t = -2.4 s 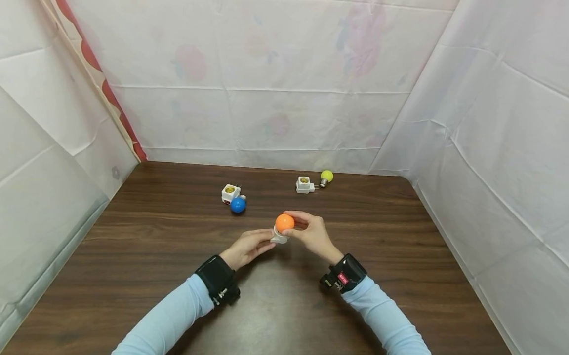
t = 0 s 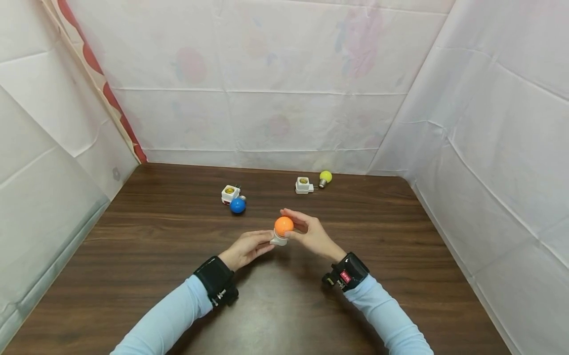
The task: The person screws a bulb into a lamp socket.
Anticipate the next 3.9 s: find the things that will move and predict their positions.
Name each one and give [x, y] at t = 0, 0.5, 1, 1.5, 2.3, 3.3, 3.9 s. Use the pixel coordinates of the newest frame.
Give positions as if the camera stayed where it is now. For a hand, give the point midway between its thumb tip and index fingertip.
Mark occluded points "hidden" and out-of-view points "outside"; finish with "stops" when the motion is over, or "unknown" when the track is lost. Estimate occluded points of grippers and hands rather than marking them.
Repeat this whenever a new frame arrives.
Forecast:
left hand: [265, 235] [266, 237] [266, 235] [264, 235] [263, 234] [267, 248] [267, 236]
right hand: [275, 223] [274, 226] [274, 226] [274, 226] [274, 228] [276, 239] [275, 229]

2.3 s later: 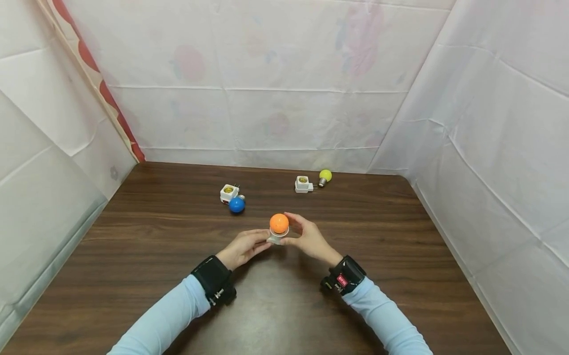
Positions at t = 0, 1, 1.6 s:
left hand: [262, 234] [266, 248] [266, 236]
right hand: [273, 228] [275, 239] [274, 229]

